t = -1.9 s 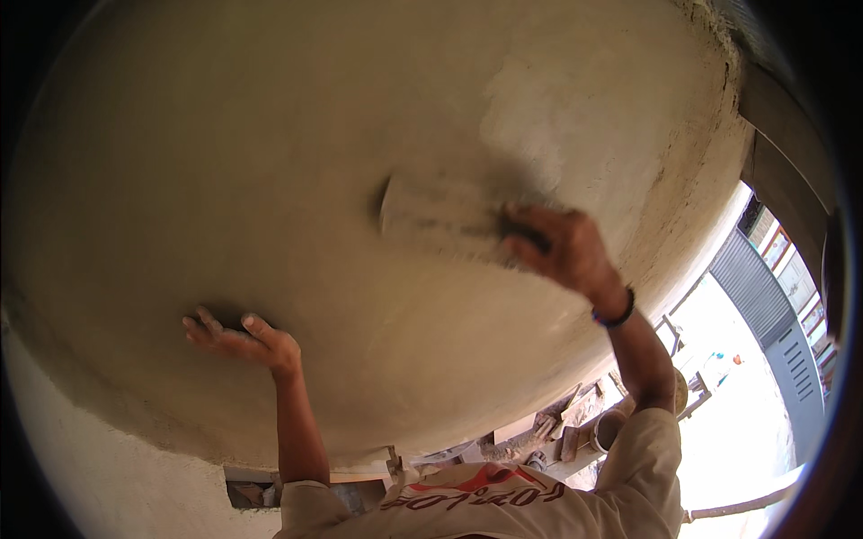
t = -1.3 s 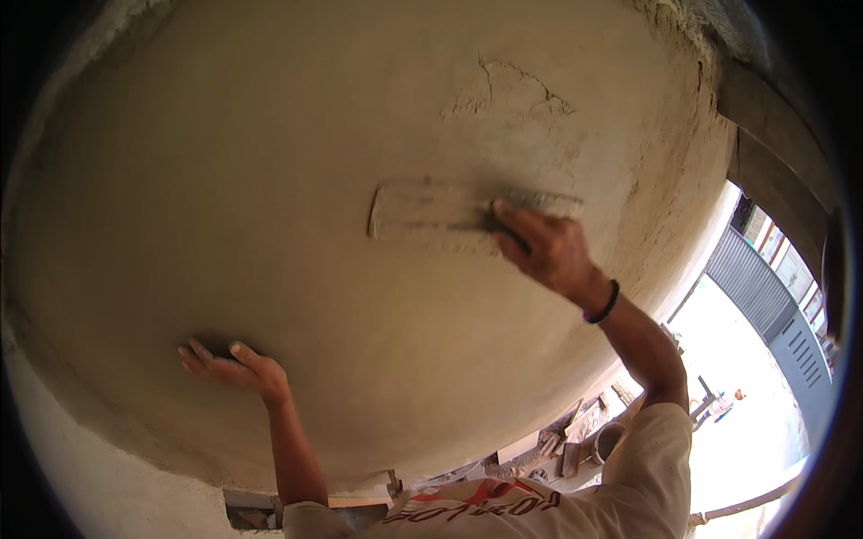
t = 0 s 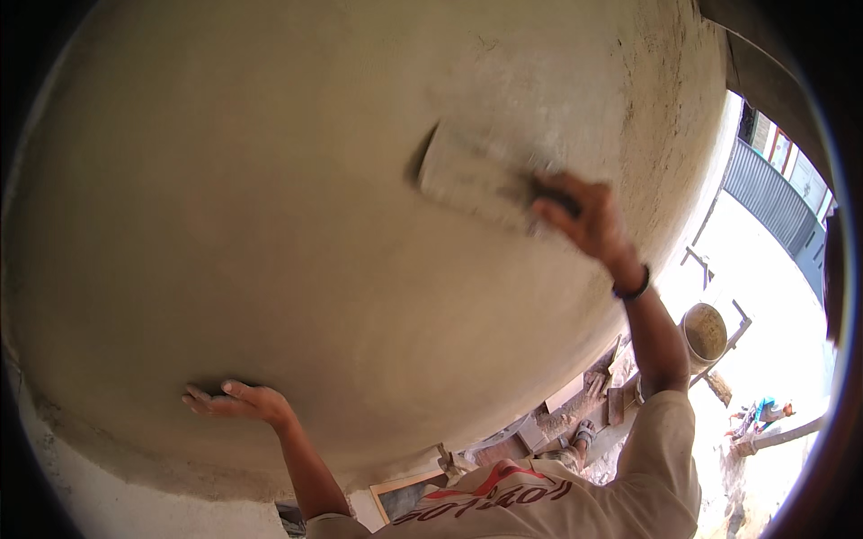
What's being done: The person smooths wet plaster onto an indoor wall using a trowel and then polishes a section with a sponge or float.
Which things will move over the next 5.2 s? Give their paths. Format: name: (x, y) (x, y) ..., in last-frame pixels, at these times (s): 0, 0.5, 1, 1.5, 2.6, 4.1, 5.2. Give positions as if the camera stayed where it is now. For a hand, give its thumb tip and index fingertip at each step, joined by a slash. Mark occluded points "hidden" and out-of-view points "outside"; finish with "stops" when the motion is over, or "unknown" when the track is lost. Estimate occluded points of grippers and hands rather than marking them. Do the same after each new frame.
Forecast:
long steel plastering trowel: (496, 186) (655, 71) (383, 350) (495, 32) (491, 364) (394, 412) (351, 401)
left hand: (223, 379)/(188, 388) (228, 380)/(192, 384) (229, 388)/(192, 387) (231, 392)/(193, 384) (301, 473)/(281, 464) (447, 426)/(416, 432) (376, 407)/(358, 410)
right hand: (542, 207)/(548, 175) (660, 56)/(656, 51) (399, 358)/(383, 341) (481, 25)/(492, 3) (492, 363)/(475, 354) (452, 433)/(428, 417) (559, 347)/(544, 337)

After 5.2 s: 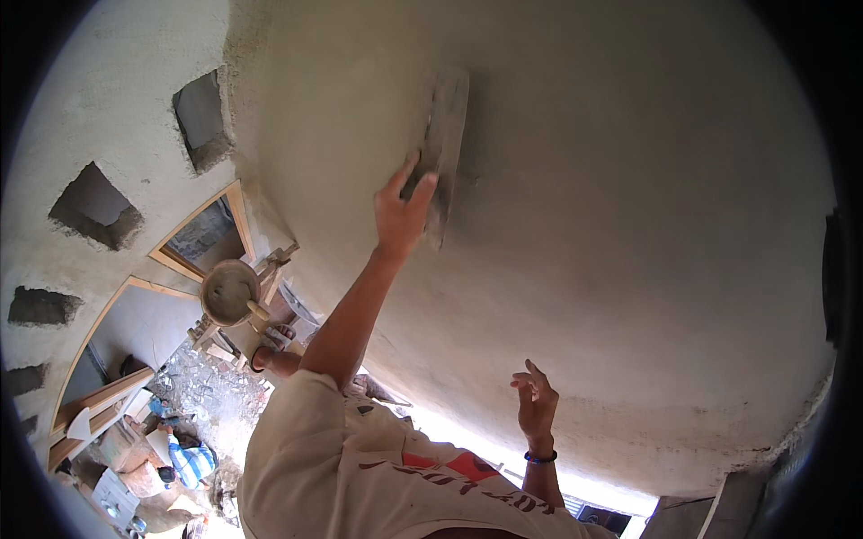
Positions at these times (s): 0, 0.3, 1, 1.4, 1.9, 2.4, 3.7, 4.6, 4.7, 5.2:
long steel plastering trowel: (442, 158) (555, 254) (562, 155) (539, 39) outside outside outside (472, 2) outside (612, 262)
left hand: (444, 192)/(421, 166) (545, 289)/(547, 251) (570, 156)/(552, 114) (578, 28)/outside outside outside outside (456, 17)/outside outside (597, 279)/(613, 237)
right hand: (523, 381)/(526, 363) (516, 396)/(516, 381) (509, 381)/(508, 365) (504, 364)/(503, 348) (482, 332)/(483, 313) (471, 337)/(472, 318) (425, 318)/(426, 300) (441, 347)/(438, 328) (457, 348)/(457, 330) (462, 374)/(462, 357)

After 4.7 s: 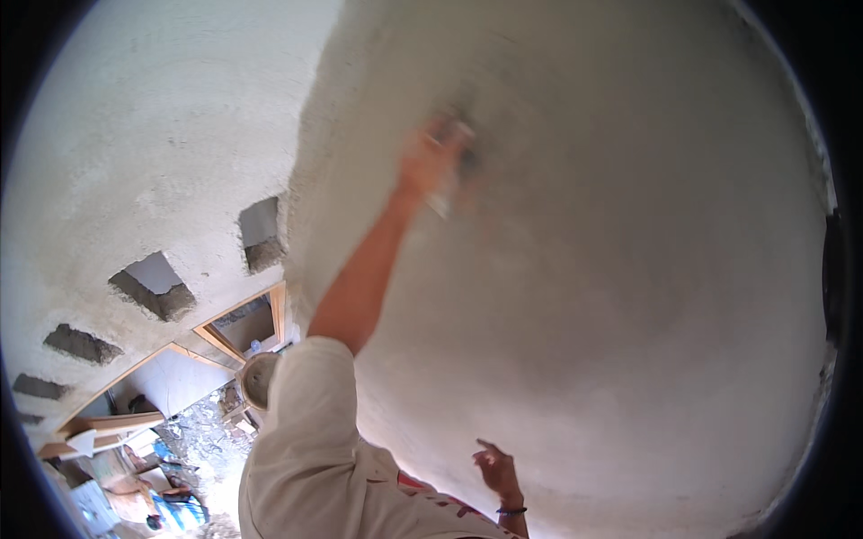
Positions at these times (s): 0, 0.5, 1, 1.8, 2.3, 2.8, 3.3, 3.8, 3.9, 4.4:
long steel plastering trowel: (458, 148) (628, 420) (572, 225) (482, 358) (725, 386) (579, 464) (503, 508) (463, 525) (444, 519) (376, 435)
left hand: (461, 136)/(444, 124) (590, 410)/(604, 380) (580, 209)/(549, 177) (476, 336)/(457, 325) (724, 343)/(726, 296) (535, 456)/(556, 448) (496, 499)/(488, 499) (465, 510)/(460, 518) (449, 504)/(446, 513) (395, 434)/(389, 434)
right hand: (478, 456)/(479, 442) (480, 475)/(481, 462) (496, 503)/(498, 492) (508, 512)/(507, 502) (510, 505)/(511, 495) (501, 509)/(504, 499) outside outside outside outside

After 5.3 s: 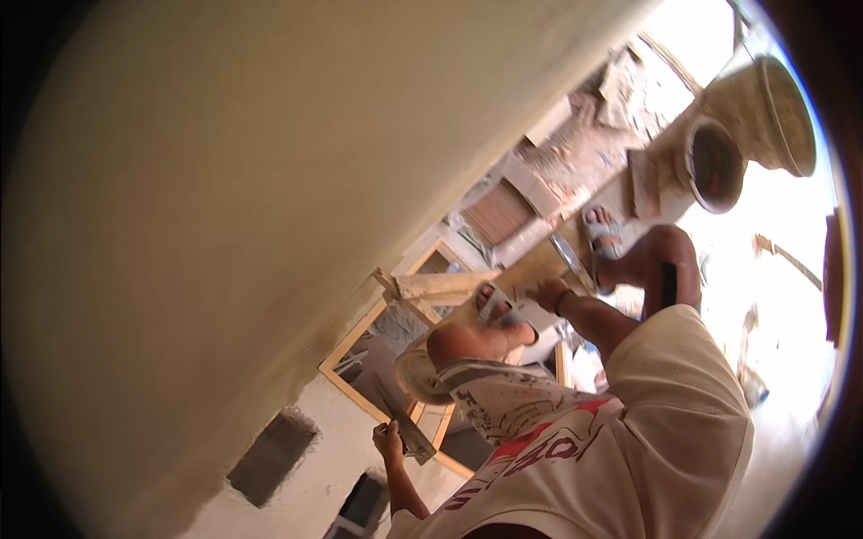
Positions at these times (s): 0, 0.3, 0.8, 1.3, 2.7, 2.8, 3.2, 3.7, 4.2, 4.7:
long steel plastering trowel: (402, 420) (402, 398) (437, 392) (399, 424) outside outside outside outside hidden hidden
yellow-faced rectangular float: (535, 268) (542, 269) (491, 282) (389, 305) outside outside (136, 496) hidden hidden hidden
left hand: (393, 423)/(389, 424) (398, 409)/(397, 415) (430, 401)/(427, 409) (385, 410)/(378, 407) outside outside outside unknown
right hand: (537, 299)/(531, 295) (568, 305)/(554, 298) (556, 266)/(540, 265) (380, 287)/(395, 322) unknown

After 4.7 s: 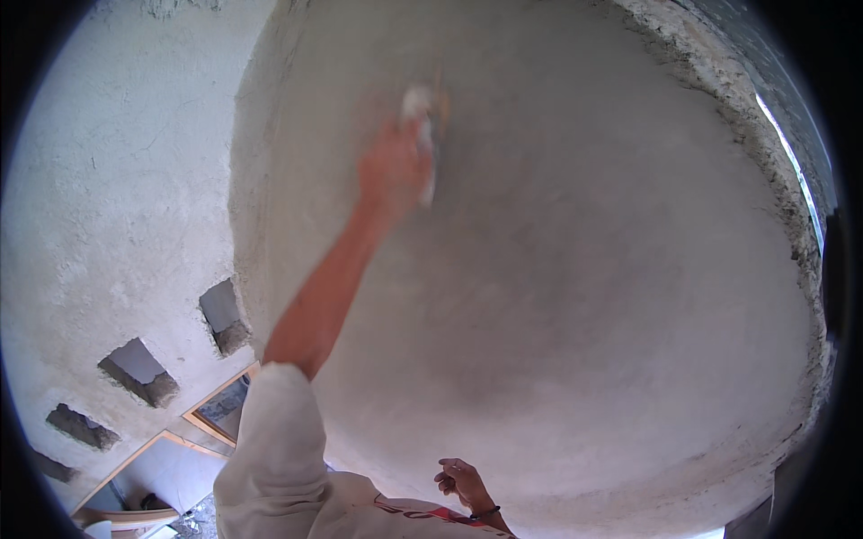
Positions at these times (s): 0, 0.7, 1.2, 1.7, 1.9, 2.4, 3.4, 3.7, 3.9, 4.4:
yellow-faced rectangular float: (421, 141) (467, 30) (426, 44) (366, 112) (481, 72) (490, 29) (412, 22) (443, 217) (349, 89) (335, 96)
left hand: (425, 142)/(420, 116) (473, 27)/(480, 8) (433, 30)/(428, 15) (371, 107)/(366, 87) (488, 83)/(498, 55) (496, 38)/(503, 19) (411, 1)/outside (455, 235)/(468, 203) (356, 82)/(349, 63) (338, 86)/(332, 71)
right hand: (446, 466)/(439, 463) (422, 446)/(417, 445) (428, 437)/(424, 432) (440, 447)/(437, 443) (420, 458)/(418, 455) (411, 459)/(410, 454) (410, 443)/(410, 437) (408, 463)/(407, 456) (413, 454)/(413, 449) (415, 451)/(415, 444)

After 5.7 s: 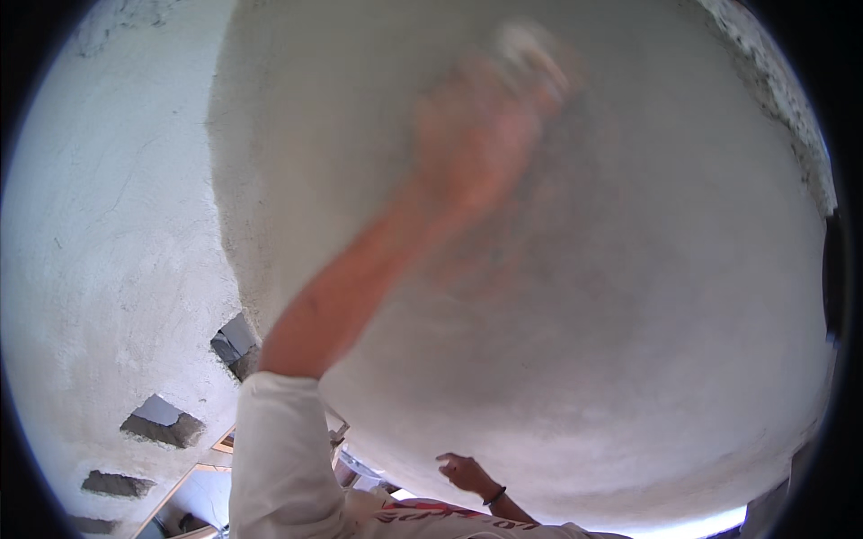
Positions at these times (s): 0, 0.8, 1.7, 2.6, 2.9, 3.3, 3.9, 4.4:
yellow-faced rectangular float: (519, 88) (558, 211) (581, 209) (546, 191) (564, 97) (481, 354) (426, 309) (411, 227)
left hand: (527, 110)/(533, 83) (577, 219)/(570, 190) (590, 213)/(591, 178) (555, 185)/(563, 149) (585, 66)/(575, 36) (485, 359)/(492, 344) (434, 316)/(431, 294) (423, 240)/(419, 222)
right hand: (440, 466)/(440, 457) (485, 483)/(485, 476) (500, 491)/(499, 484) (497, 492)/(496, 483) (494, 494)/(493, 486) (497, 500)/(493, 493) (487, 497)/(484, 489) (492, 501)/(490, 494)

